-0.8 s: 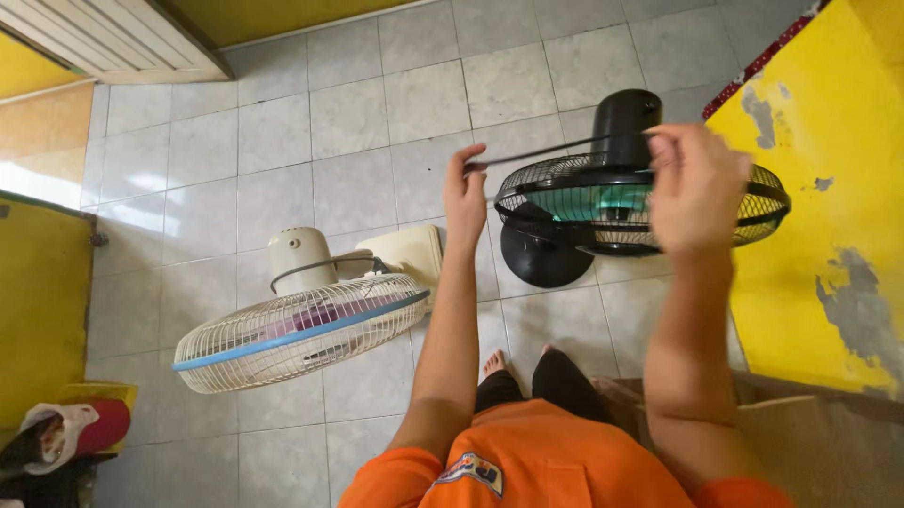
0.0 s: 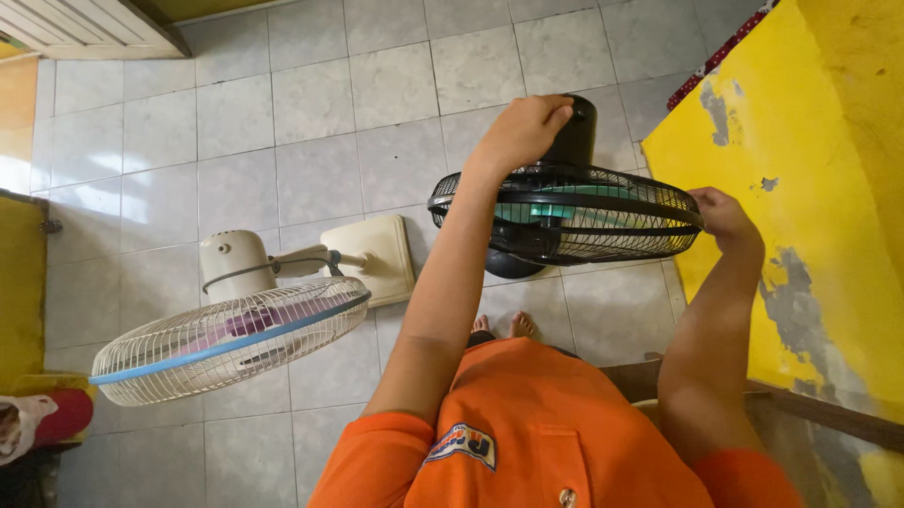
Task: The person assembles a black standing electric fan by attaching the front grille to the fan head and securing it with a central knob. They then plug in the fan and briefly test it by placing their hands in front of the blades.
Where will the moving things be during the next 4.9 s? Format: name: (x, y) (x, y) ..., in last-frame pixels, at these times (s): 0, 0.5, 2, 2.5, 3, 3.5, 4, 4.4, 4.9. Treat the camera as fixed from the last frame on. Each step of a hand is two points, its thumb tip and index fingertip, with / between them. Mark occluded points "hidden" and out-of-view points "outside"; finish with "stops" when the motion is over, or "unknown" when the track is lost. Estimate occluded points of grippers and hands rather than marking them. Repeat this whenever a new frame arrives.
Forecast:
black standing fan with green blades: (565, 209) (580, 223) (498, 246) (498, 246) (498, 246) (498, 246) (498, 246) (462, 277) (465, 277)
white standing fan with blue rim: (240, 332) (240, 332) (237, 326) (233, 337) (295, 319) (281, 330) stops
left hand: (566, 113)/(567, 106) (548, 118)/(553, 111) (162, 358)/(205, 321) (161, 321)/(207, 302) (282, 341)/(300, 330) (417, 290)/(427, 283) (468, 266)/(474, 267) (484, 245)/(467, 229) (487, 247)/(482, 234)
right hand: (680, 202)/(679, 196) (652, 233)/(642, 234) (396, 269)/(380, 268) (401, 291)/(390, 285) (396, 304)/(389, 295) (435, 294)/(436, 281) (470, 272)/(474, 262) (483, 250)/(490, 237) (477, 248)/(488, 240)

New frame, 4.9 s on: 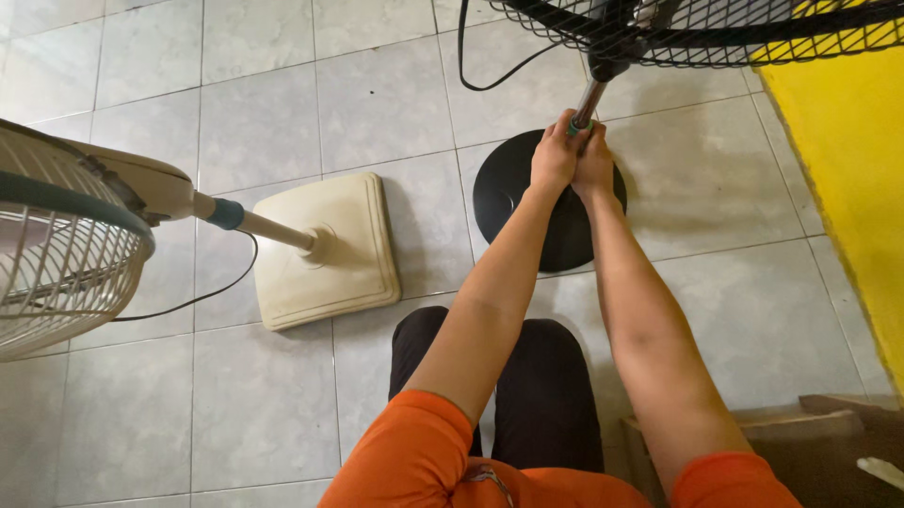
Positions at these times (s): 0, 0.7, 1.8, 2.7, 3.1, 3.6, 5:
black standing fan with green blades: (605, 73) (593, 37) outside hidden hidden hidden hidden
left hand: (586, 131)/(575, 109) (573, 123)/(563, 99) (547, 141)/(539, 128) unknown
right hand: (566, 136)/(584, 124) (561, 125)/(578, 113) (544, 145)/(568, 124) unknown

